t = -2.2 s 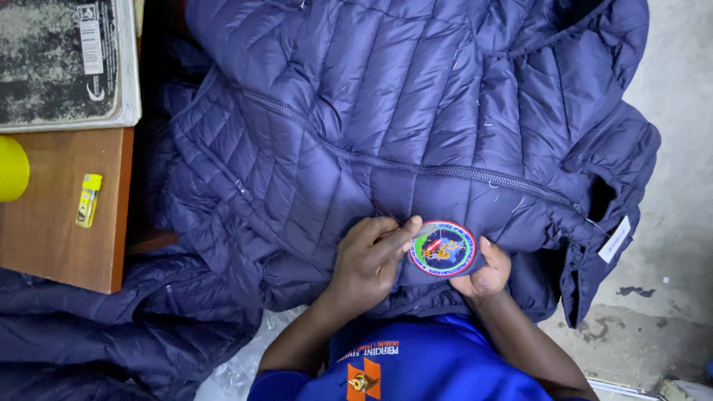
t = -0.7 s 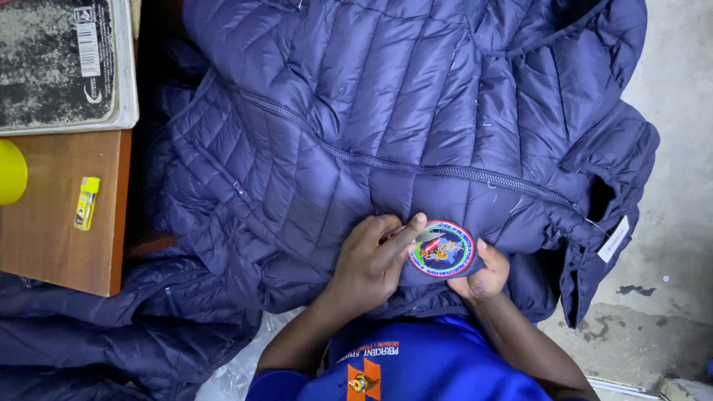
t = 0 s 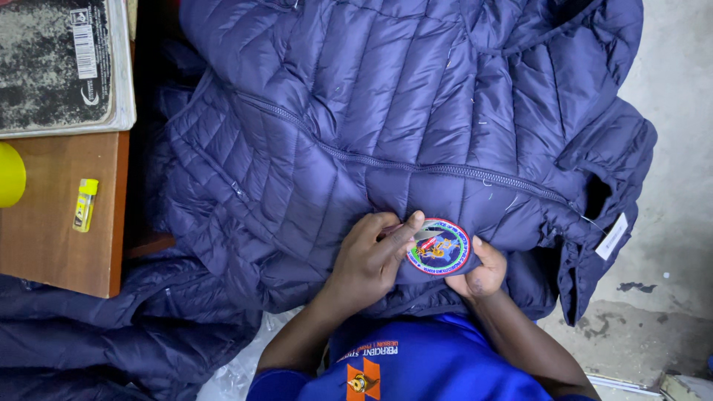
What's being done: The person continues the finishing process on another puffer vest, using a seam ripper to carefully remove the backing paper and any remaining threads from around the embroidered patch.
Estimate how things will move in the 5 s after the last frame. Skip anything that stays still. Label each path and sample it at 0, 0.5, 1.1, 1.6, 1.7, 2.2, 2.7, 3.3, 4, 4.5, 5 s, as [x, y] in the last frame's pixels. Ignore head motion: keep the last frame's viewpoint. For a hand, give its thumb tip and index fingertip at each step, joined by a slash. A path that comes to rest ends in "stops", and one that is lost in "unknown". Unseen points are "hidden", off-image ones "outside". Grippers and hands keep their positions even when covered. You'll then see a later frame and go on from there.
pink-handled thread snips: [417, 233] [415, 232] [414, 225] [408, 225] [398, 228] [361, 216] [407, 242] [404, 244] [399, 247] [398, 248] [403, 242]
left hand: [411, 243]/[423, 218] [402, 236]/[423, 223] [407, 232]/[418, 216] [407, 235]/[412, 210] [409, 247]/[403, 202] [357, 228]/[348, 188] [408, 257]/[411, 217] [406, 247]/[408, 230] [403, 250]/[405, 240] stops
right hand: [471, 246]/[447, 221] [473, 245]/[448, 223] [473, 244]/[451, 221] [479, 241]/[456, 215] [487, 252]/[464, 215] [471, 251]/[451, 224] [453, 261]/[444, 216] [451, 259]/[439, 219] [460, 260]/[442, 220] stops

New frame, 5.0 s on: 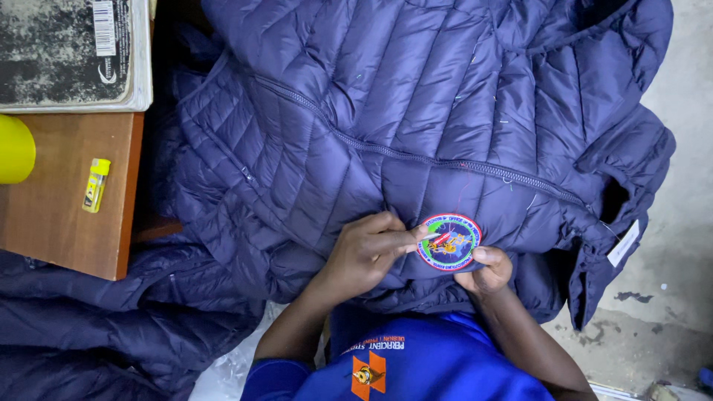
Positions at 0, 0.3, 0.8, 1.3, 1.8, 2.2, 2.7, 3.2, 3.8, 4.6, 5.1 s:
left hand: [416, 244]/[425, 239] [416, 244]/[425, 228] [419, 241]/[428, 224] [417, 244]/[429, 224] [419, 246]/[429, 228] [414, 245]/[427, 232] [416, 244]/[426, 227] [415, 239]/[425, 223] [420, 244]/[430, 227] [416, 241]/[427, 229] [418, 237]/[425, 220]

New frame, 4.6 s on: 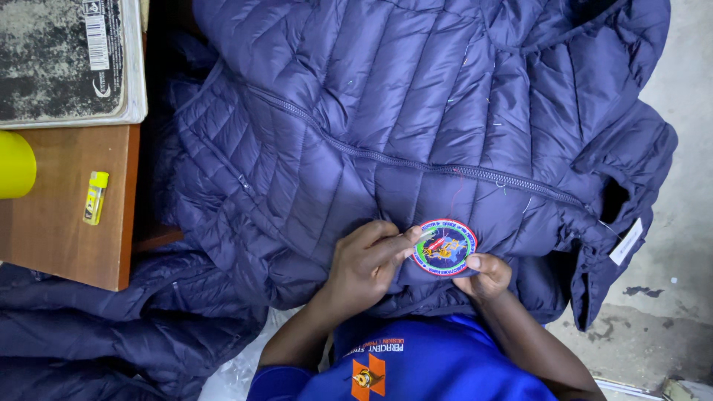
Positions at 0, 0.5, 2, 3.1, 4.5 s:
pink-handled thread snips: [414, 241] [410, 239] [420, 239] [419, 235] [413, 220]
left hand: [409, 247]/[420, 236] [411, 244]/[418, 227] [417, 243]/[428, 225] [419, 239]/[427, 223] [413, 229]/[424, 217]

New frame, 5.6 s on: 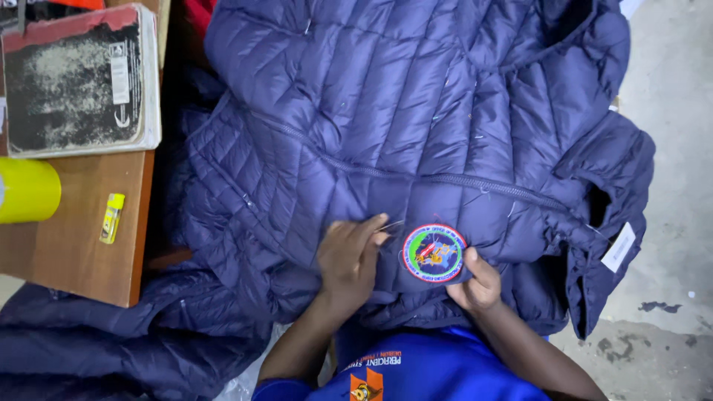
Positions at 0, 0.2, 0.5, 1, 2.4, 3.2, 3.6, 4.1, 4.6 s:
pink-handled thread snips: [384, 227] [409, 314] [341, 198] [417, 246] [409, 245] stops
left hand: [382, 233]/[389, 217] [430, 357]/[444, 297] [358, 193]/[336, 158] [416, 261]/[417, 244] [413, 253]/[418, 236] [414, 253]/[417, 244] [412, 253]/[418, 241] stops

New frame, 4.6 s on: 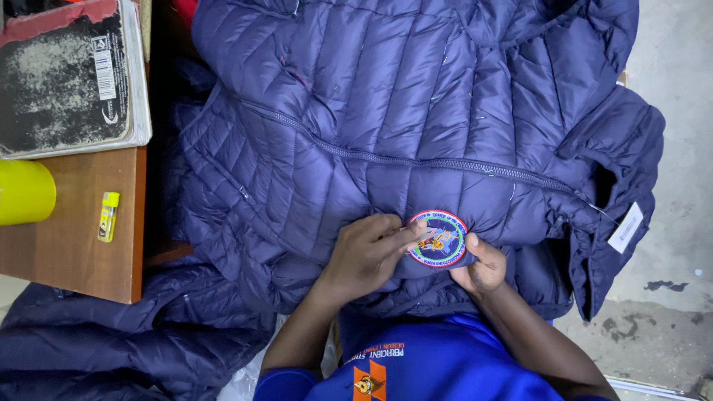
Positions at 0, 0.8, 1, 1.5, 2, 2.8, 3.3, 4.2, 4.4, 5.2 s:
left hand: [409, 240]/[421, 231] [412, 243]/[421, 226] [412, 241]/[422, 227] [408, 242]/[419, 236] [417, 237]/[425, 221] [416, 238]/[422, 219] [418, 235]/[426, 220] [416, 234]/[428, 217] [413, 227]/[425, 206] [416, 227]/[425, 216]

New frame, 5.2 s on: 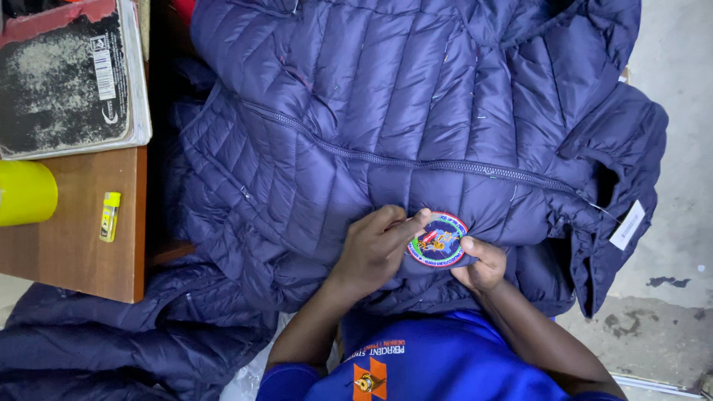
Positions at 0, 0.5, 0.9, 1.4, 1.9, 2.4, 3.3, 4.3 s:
pink-handled thread snips: [417, 222] [421, 229] [422, 227] [418, 225] [420, 229] [422, 230] [439, 225] [424, 226]
left hand: [418, 228]/[427, 217] [428, 238]/[431, 221] [423, 238]/[432, 227] [414, 233]/[426, 220] [422, 237]/[427, 220] [423, 238]/[429, 220] [434, 238]/[451, 222] [419, 234]/[429, 224]

